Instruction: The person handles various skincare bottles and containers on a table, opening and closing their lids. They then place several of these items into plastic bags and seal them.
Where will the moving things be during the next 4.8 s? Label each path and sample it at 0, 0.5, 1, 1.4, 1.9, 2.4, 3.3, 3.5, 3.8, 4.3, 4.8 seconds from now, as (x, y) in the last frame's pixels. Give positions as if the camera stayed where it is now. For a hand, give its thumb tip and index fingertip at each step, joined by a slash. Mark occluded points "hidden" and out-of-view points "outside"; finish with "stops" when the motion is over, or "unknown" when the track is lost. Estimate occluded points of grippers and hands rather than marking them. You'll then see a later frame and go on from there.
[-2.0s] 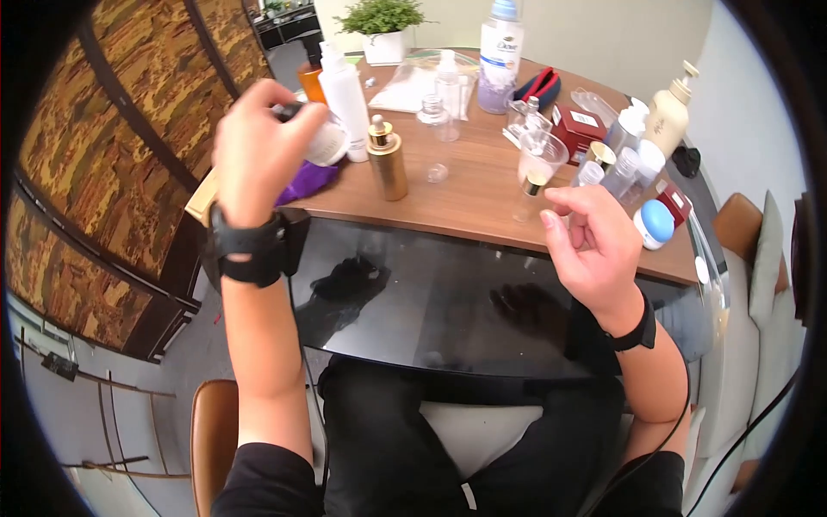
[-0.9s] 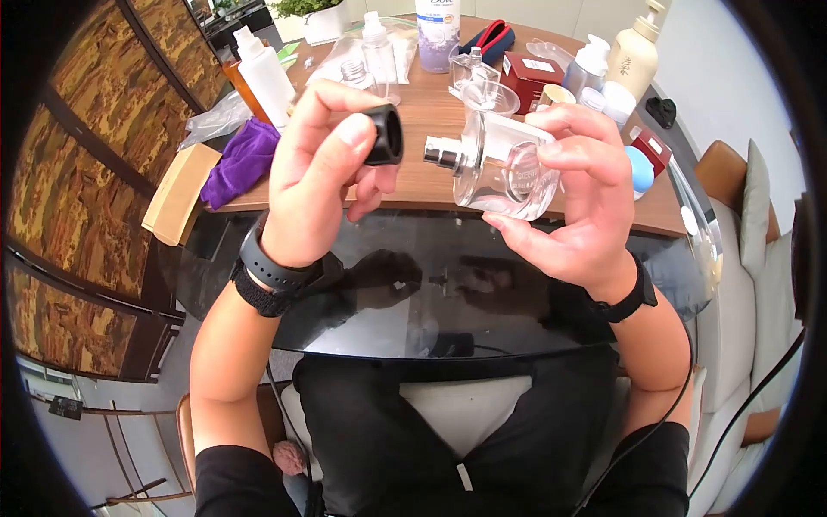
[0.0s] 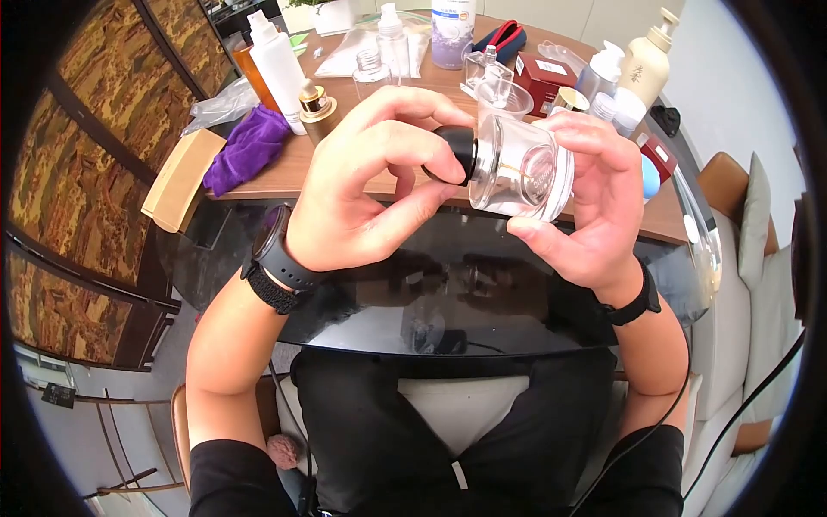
clear glass perfume bottle: (521, 168) (503, 190) (241, 107) (285, 143) (277, 152) stops
round black perfume cap: (452, 154) (442, 183) (203, 116) (274, 124) (287, 125) stops
gold dropper bottle: (319, 120) (319, 120) (319, 120) (319, 120) (319, 120) (408, 151) (482, 179) (486, 174) (483, 180) stops
gold dropper cap with white bulb: (311, 96) (311, 96) (311, 96) (311, 96) (311, 96) (320, 124) (405, 161) (408, 157) (374, 160) (403, 164) (405, 173)
left hand: (447, 191)/(454, 164) (460, 264)/(461, 120) (266, 111)/(235, 69) (295, 139)/(280, 116) (314, 97)/(300, 79) (337, 143)/(327, 95) (401, 188)/(381, 154) (409, 186)/(391, 145) (393, 157)/(346, 181) (408, 191)/(400, 143) (402, 185)/(391, 143)
right hand: (509, 233)/(558, 132) (495, 248)/(544, 164) (504, 239)/(543, 167) (513, 220)/(544, 166) (513, 218)/(539, 168) (513, 221)/(531, 160) (492, 220)/(504, 151) (493, 216)/(504, 148) (493, 221)/(503, 153) stops

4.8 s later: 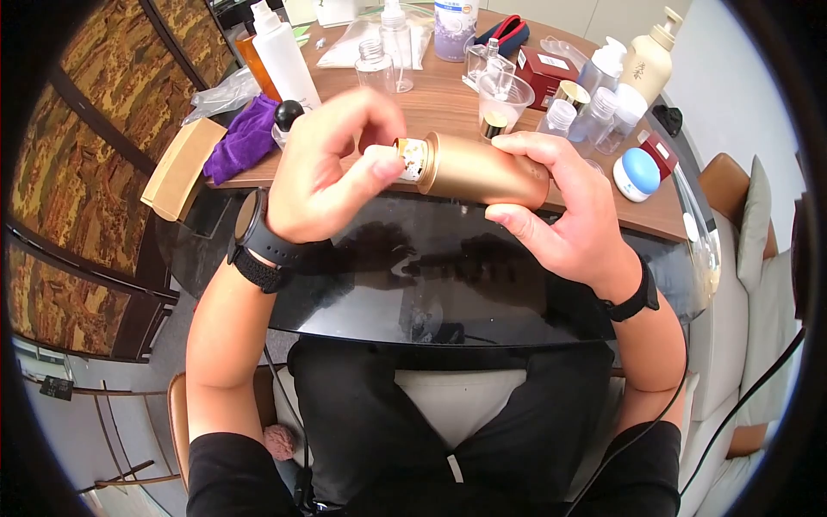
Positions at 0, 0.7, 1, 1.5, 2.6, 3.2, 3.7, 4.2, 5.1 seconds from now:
gold dropper bottle: (483, 171) (427, 162) (348, 132) (354, 125) (351, 116) stops
gold dropper cap with white bulb: (406, 159) (357, 131) (319, 95) (347, 77) (340, 82) stops
white spray bottle: (284, 62) (284, 62) (284, 62) (284, 62) (271, 56) (473, 214) (448, 188) (453, 205) (445, 197)
left hand: (403, 171)/(392, 130) (368, 123)/(353, 124) (340, 91)/(306, 107) (352, 80)/(330, 80) (283, 45)/(234, 37) (465, 229)/(502, 177) (465, 216)/(472, 139) (457, 226)/(473, 159) (456, 220)/(476, 148)
right hand: (491, 212)/(503, 145) (485, 221)/(494, 145) (487, 216)/(494, 148) (489, 220)/(493, 157) (491, 216)/(496, 169) (511, 223)/(526, 184) (500, 226)/(518, 148) (514, 207)/(515, 154) (519, 211)/(529, 134)

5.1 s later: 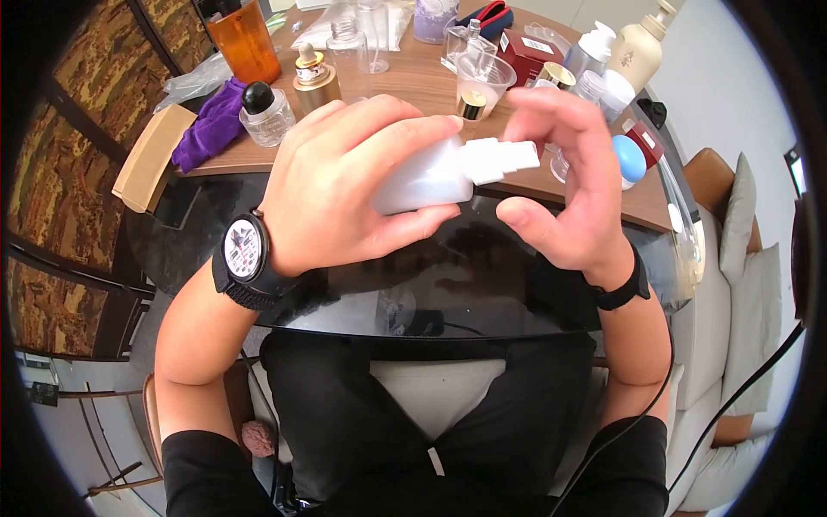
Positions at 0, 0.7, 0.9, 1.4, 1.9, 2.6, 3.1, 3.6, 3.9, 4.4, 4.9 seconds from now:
white spray bottle: (416, 178) (419, 184) (416, 183) (416, 191) (201, 31) (272, 32) stops
amber pump bottle: (246, 47) (246, 47) (246, 47) (246, 47) (246, 47) (246, 47) (242, 49) outside (457, 160) (454, 176) (466, 188)
black pump head: outside outside outside outside outside outside outside hidden (593, 137) (565, 148) (566, 151)
left hand: (429, 204)/(451, 125) (431, 213)/(452, 133) (429, 208)/(445, 123) (425, 204)/(447, 124) (181, 20)/(145, 25) (218, 21)/(207, 10) (253, 24)/(219, 18) unknown
right hand: (498, 194)/(511, 109) (526, 179)/(532, 91) (491, 196)/(482, 135) (479, 209)/(491, 143) (505, 177)/(518, 128) (501, 180)/(518, 143) (504, 181)/(521, 146) (513, 169)/(529, 136) (543, 221)/(552, 122) (523, 206)/(572, 94) (548, 188)/(587, 39)

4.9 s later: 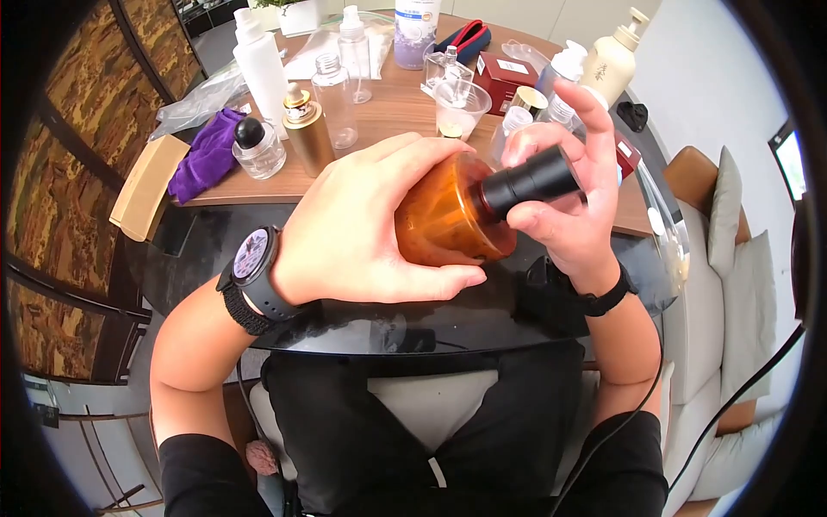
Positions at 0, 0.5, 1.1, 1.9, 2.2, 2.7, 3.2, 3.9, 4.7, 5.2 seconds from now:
amber pump bottle: (446, 215) (445, 210) (446, 215) (450, 220) (435, 197) (441, 199) (443, 210) (455, 238) (140, 64) (220, 63)
black pump head: (531, 181) (529, 171) (547, 153) (537, 173) (520, 134) (521, 150) (527, 165) (538, 200) (256, 50) (173, 35)
left hand: (457, 272)/(468, 149) (462, 273)/(460, 146) (467, 279)/(461, 165) (470, 283)/(465, 166) (464, 258)/(465, 149) (464, 267)/(463, 148) (463, 283)/(470, 169) (470, 308)/(477, 183) (57, 105)/(92, 41) (221, 48)/(190, 48)
right hand: (513, 218)/(552, 69) (512, 212)/(544, 63) (527, 206)/(539, 66) (516, 251)/(493, 137) (551, 218)/(549, 190) (525, 185)/(557, 136) (542, 214)/(542, 92) (526, 263)/(524, 86) (563, 202)/(530, 78) (556, 172)/(540, 89)

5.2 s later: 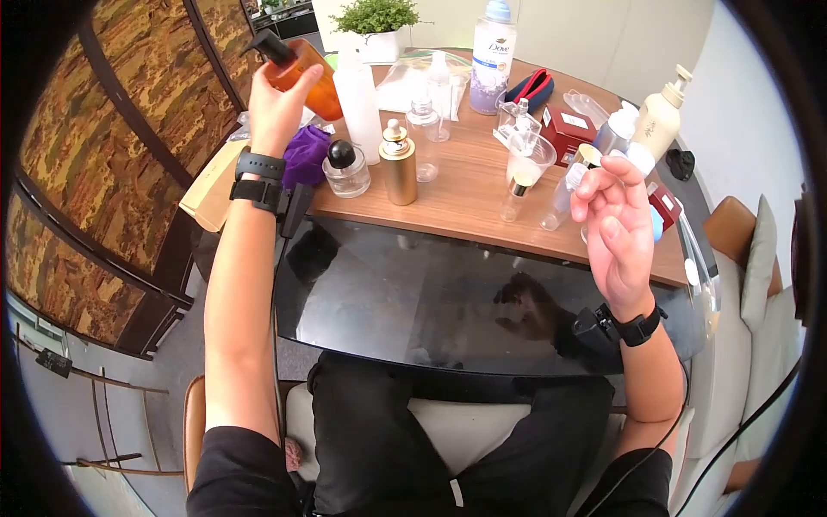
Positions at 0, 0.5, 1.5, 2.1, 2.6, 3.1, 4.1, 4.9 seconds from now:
amber pump bottle: (310, 83) (326, 96) (331, 102) stops
black pump head: (271, 48) (320, 45) stops
frosted lilac bottle: hidden hidden (585, 176) (568, 188) (519, 251) (511, 242) (503, 236) (511, 242)
wide gold screw cap: (588, 156) (588, 156) (588, 156) (632, 200) (557, 245) (553, 235) (557, 231) (565, 237)
left hand: (316, 70)/(282, 62) (329, 85)/(302, 66) (479, 237)/(492, 221) (516, 247)/(538, 206) (514, 274)/(534, 231) (509, 264)/(521, 219) (502, 256)/(513, 205) (505, 259)/(534, 222)
right hand: (606, 225)/(599, 154) (602, 224)/(604, 167) (594, 177)/(591, 145) (621, 227)/(655, 176) (547, 259)/(553, 224) (544, 272)/(551, 207) (555, 253)/(559, 222) (555, 261)/(563, 207)

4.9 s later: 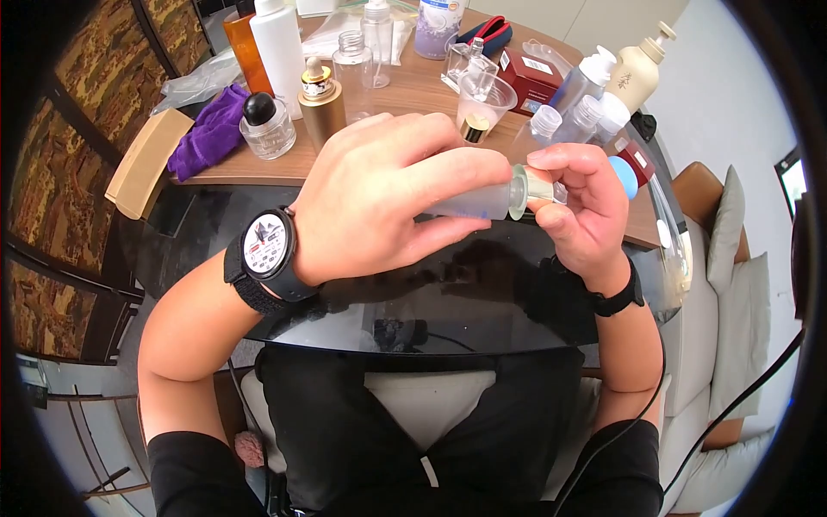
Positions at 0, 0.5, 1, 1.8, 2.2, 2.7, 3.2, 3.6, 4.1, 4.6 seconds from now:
frosted lilac bottle: (465, 198) (456, 180) (447, 166) (455, 191) (459, 198) (605, 65) (547, 102) (545, 128) (546, 114) (546, 114)
wide gold screw cap: (536, 191) (523, 173) (513, 159) (516, 185) (520, 192) (659, 101) (580, 93) (559, 101) stops
small clear vial with gold cap: (474, 129) (474, 129) (474, 129) (474, 129) (474, 129) (474, 129) (474, 129) (487, 150) (515, 156) (524, 167)
left hand: (458, 220)/(496, 171) (447, 195)/(482, 149) (460, 194)/(468, 129) (466, 229)/(468, 154) (470, 240)/(484, 160) (463, 202)/(507, 130) (459, 202)/(488, 147) (462, 197)/(492, 140) (454, 169)/(509, 121) (456, 159)/(513, 129)
right hand: (525, 222)/(533, 154) (511, 208)/(514, 150) (528, 210)/(567, 154) (521, 215)/(534, 133) (505, 231)/(525, 161) (644, 118)/(673, 92) (581, 111)/(592, 95) (563, 122)/(572, 101) (587, 133)/(603, 106) (518, 209)/(539, 178)

